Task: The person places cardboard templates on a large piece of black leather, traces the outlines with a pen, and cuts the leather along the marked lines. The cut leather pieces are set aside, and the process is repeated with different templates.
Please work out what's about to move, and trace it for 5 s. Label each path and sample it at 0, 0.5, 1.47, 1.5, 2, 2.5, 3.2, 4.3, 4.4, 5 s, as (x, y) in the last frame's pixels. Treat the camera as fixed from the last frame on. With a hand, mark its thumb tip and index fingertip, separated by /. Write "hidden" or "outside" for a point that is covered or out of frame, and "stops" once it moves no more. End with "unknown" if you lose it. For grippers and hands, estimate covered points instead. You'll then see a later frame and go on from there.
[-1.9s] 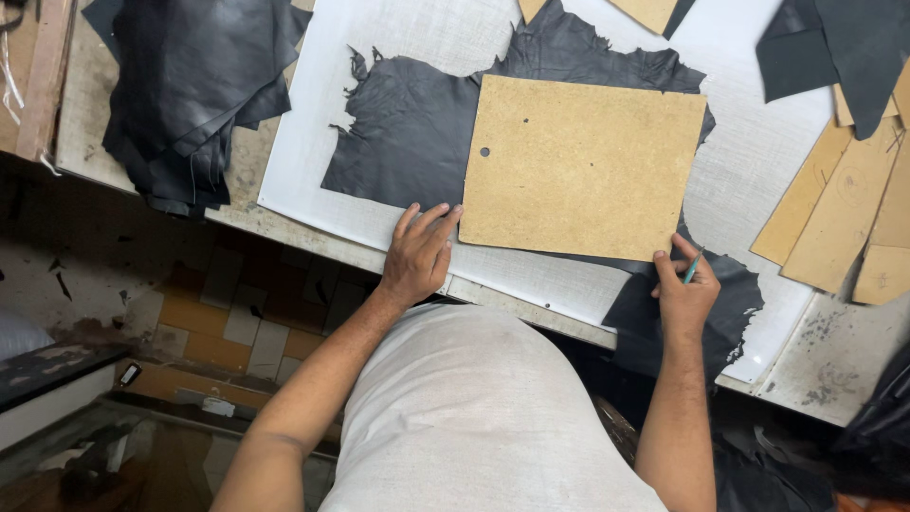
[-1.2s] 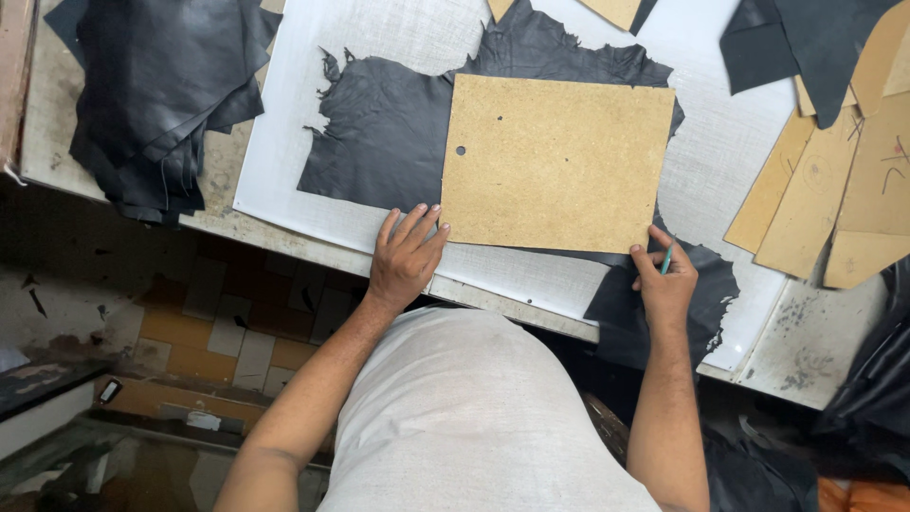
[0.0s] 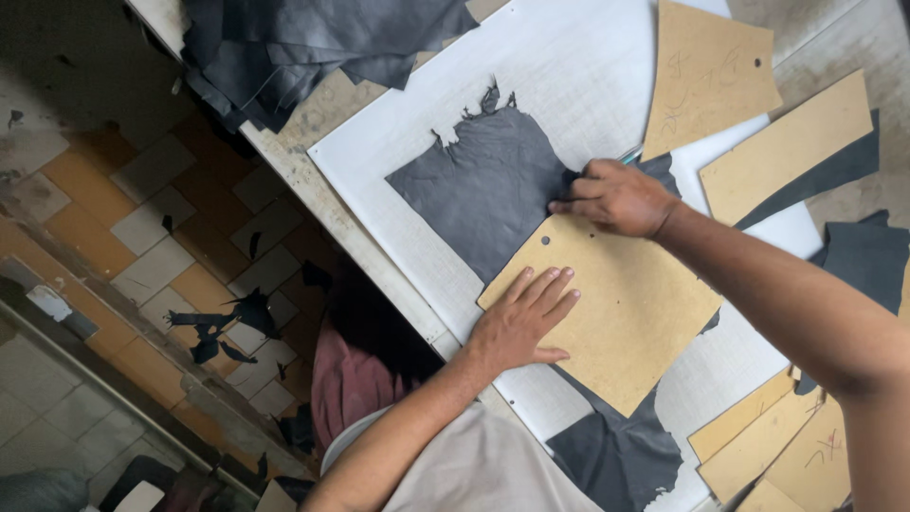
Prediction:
rectangular cardboard template: (604, 302) (598, 298) (593, 296) (592, 294) (591, 294) (590, 294) (594, 293) (584, 282) stops
teal cutting knife: (626, 161) (603, 190) (751, 305) (735, 294) (795, 297) (756, 277) (656, 359) (707, 479) (713, 504) (721, 327)
long narrow black leather scrap: hidden hidden (672, 213) (672, 213) (668, 210) (663, 208) (714, 236) stops
left hand: (565, 356)/(573, 288) (570, 329)/(581, 274) (572, 330)/(597, 231) (572, 331)/(597, 231) (572, 328)/(596, 231) (570, 327)/(594, 230) (569, 328)/(598, 233) (538, 310)/(591, 229) (543, 317)/(593, 234) (643, 373)/(716, 305)
right hand: (581, 216)/(552, 206) (610, 200)/(606, 183) (750, 307)/(754, 296) (739, 303)/(742, 292) (715, 292)/(712, 279) (729, 275)/(749, 256) (648, 371)/(660, 348) (652, 444)/(649, 427) (657, 451)/(657, 434) (709, 337)/(729, 324)

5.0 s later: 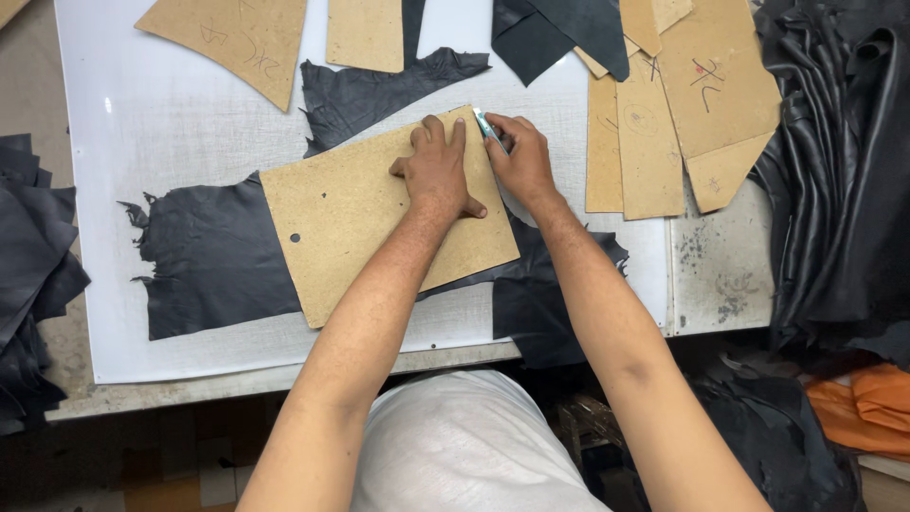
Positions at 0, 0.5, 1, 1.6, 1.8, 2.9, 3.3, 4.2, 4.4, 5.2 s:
rectangular cardboard template: (388, 213) (386, 213) (382, 210) (360, 215) (323, 197) outside stops
teal cutting knife: (486, 127) (481, 118) (504, 208) (603, 277) (558, 308) (510, 222) (492, 211) (320, 80) (402, 56) (452, 297)
large black leather panel: (249, 249) (249, 249) (249, 249) (249, 249) (249, 249) (393, 215) (380, 221) (190, 44) (161, 13) (81, 6)
long narrow black leather scrap: (373, 95) (373, 95) (373, 95) (373, 95) (373, 95) (373, 95) (373, 95) (373, 95) (358, 96) (425, 362)
ragged black leather scrap with thin tails: (547, 302) (547, 302) (547, 302) (547, 302) (568, 287) stops
left hand: (480, 222)/(458, 120) (481, 222)/(460, 121) (483, 220)/(458, 120) (405, 230)/(342, 136) (343, 190)/(290, 144) (397, 318)/(377, 268) (370, 323)/(359, 270) (106, 55)/(124, 49) (61, 9)/outside (95, 309)/(96, 302)
right hand: (489, 142)/(488, 117) (482, 134)/(483, 113) (507, 218)/(503, 200) (586, 288)/(593, 264) (533, 310)/(536, 288) (492, 226)/(507, 199) (469, 214)/(486, 164) (324, 99)/(322, 30) (378, 62)/(386, 7) (418, 317)/(423, 310)

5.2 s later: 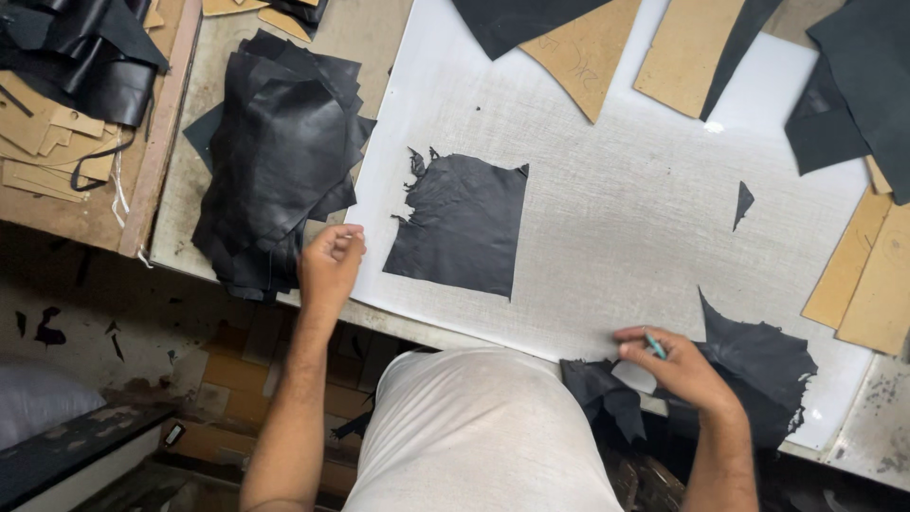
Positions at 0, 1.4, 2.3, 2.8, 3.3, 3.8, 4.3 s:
teal cutting knife: (655, 346) (716, 302) (696, 332) (702, 353) (708, 348) (836, 385) (722, 310)
squarish black leather scrap: (458, 225) outside hidden hidden hidden hidden hidden
ragged black leather scrap with thin tails: (754, 370) (754, 370) (558, 257) (560, 246) (583, 231) (597, 327) (598, 244)
left hand: (365, 232)/(362, 225) outside (474, 206)/(467, 181) (576, 197)/(573, 179) (585, 189)/(589, 155) (552, 337)/(549, 324) (521, 255)/(512, 222)
right hand: (616, 349)/(613, 342) (700, 307)/(706, 300) (682, 311)/(689, 301) (675, 331)/(682, 337) (671, 331)/(688, 334) (780, 380)/(788, 371) (682, 307)/(694, 312)

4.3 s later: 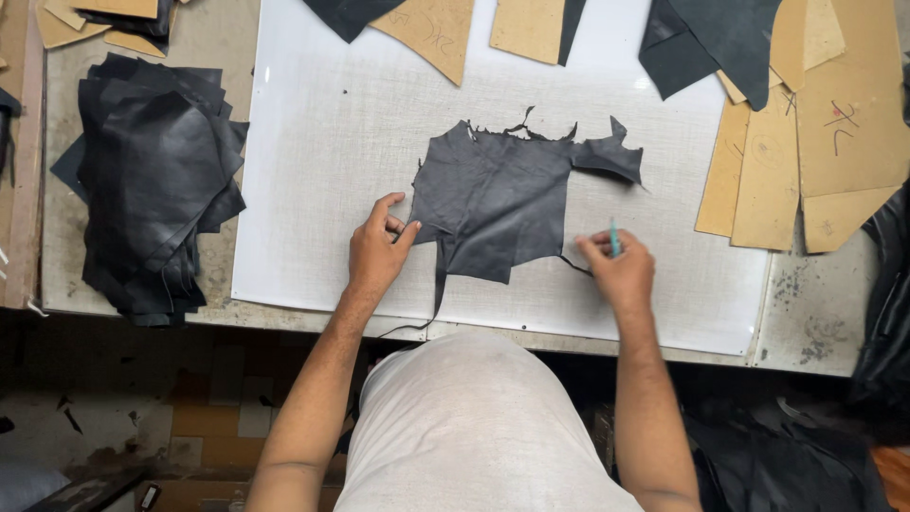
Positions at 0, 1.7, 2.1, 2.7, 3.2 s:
teal cutting knife: (614, 239) (655, 244) (654, 243) (653, 241) (650, 237)
large black leather panel: (348, 13) outside outside outside (405, 4)
left hand: (418, 226)/(402, 196) outside outside outside (395, 35)/(401, 41)
right hand: (579, 244)/(592, 247) (638, 234)/(639, 227) stops

